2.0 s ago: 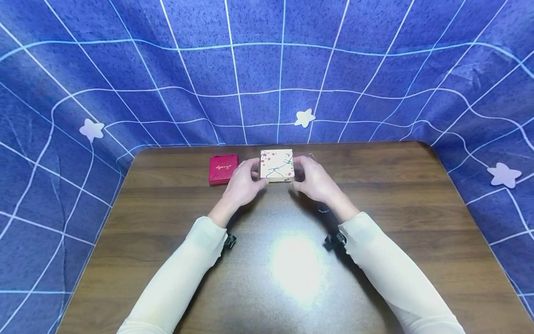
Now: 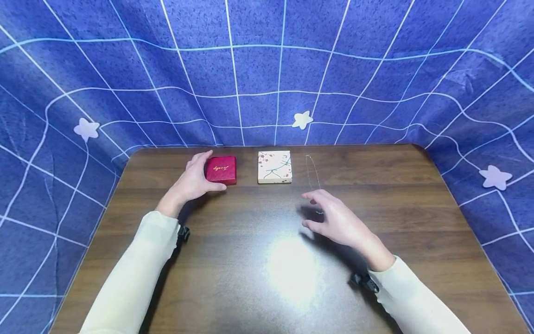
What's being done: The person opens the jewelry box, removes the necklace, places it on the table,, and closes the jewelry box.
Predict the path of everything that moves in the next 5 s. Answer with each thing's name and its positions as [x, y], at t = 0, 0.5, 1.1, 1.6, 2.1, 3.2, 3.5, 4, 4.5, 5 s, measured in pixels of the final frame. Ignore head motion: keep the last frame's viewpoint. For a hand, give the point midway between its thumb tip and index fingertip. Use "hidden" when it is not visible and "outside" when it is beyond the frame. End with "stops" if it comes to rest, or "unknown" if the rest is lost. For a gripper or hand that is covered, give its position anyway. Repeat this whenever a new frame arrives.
red jewelry box lid with gold lettering: [221, 169] [222, 169] [222, 170] [226, 171] [235, 173] [264, 194] [272, 202] [281, 211] [287, 215] [289, 213]
red jewelry box base: [221, 173] [222, 173] [222, 174] [226, 175] [235, 176] [264, 197] [272, 204] [281, 213] [287, 216] [289, 215]
left hand: [213, 169] [213, 171] [212, 172] [216, 173] [224, 176] [252, 196] [260, 203] [270, 212] [275, 216] [275, 213]
right hand: [297, 210] [298, 213] [298, 213] [298, 210] [298, 207] [293, 203] [290, 204] [287, 210] [288, 215] [288, 214]

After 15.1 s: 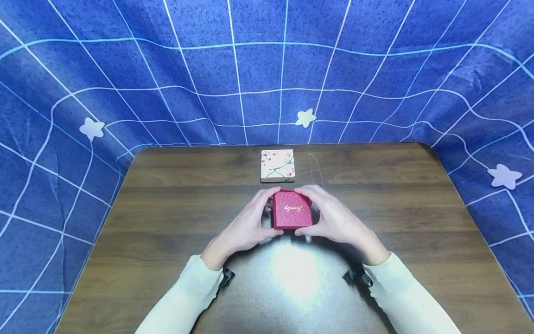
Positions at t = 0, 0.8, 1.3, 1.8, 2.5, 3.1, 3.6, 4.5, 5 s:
red jewelry box lid with gold lettering: [293, 209] [293, 206] [293, 206] [295, 206] [302, 209] [322, 205] [345, 199] [378, 197] [386, 201]
right hand: [289, 212] [289, 210] [289, 210] [290, 209] [299, 208] [319, 205] [343, 202] [376, 201] [384, 205]

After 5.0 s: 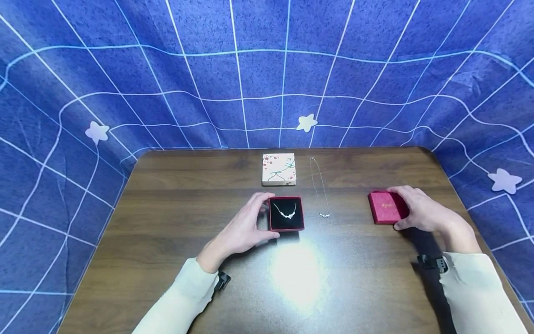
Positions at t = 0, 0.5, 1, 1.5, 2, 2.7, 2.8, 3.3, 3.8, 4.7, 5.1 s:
red jewelry box base: [285, 213] [285, 213] [286, 214] [287, 215] [288, 216] [287, 217] [288, 217] [288, 219] [288, 222] stops
black foam insert with silver necklace: [285, 213] [285, 213] [286, 214] [287, 215] [288, 216] [287, 217] [288, 217] [288, 219] [288, 222] stops
right hand: [385, 209] [385, 210] [375, 204] [346, 203] [311, 213] [295, 218] stops

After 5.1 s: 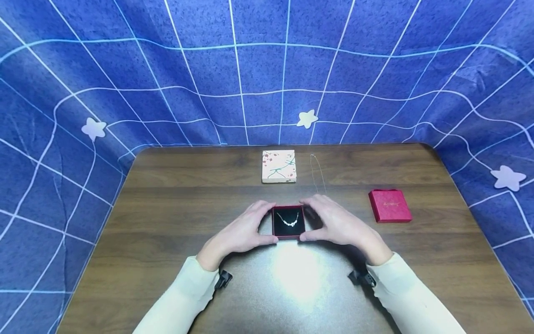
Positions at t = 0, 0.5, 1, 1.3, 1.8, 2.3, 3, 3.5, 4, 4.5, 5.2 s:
right hand: [295, 219] [291, 214] [295, 213] [295, 213] [295, 215] [296, 216] [295, 219] [293, 216] [291, 212] [290, 212] [291, 207]

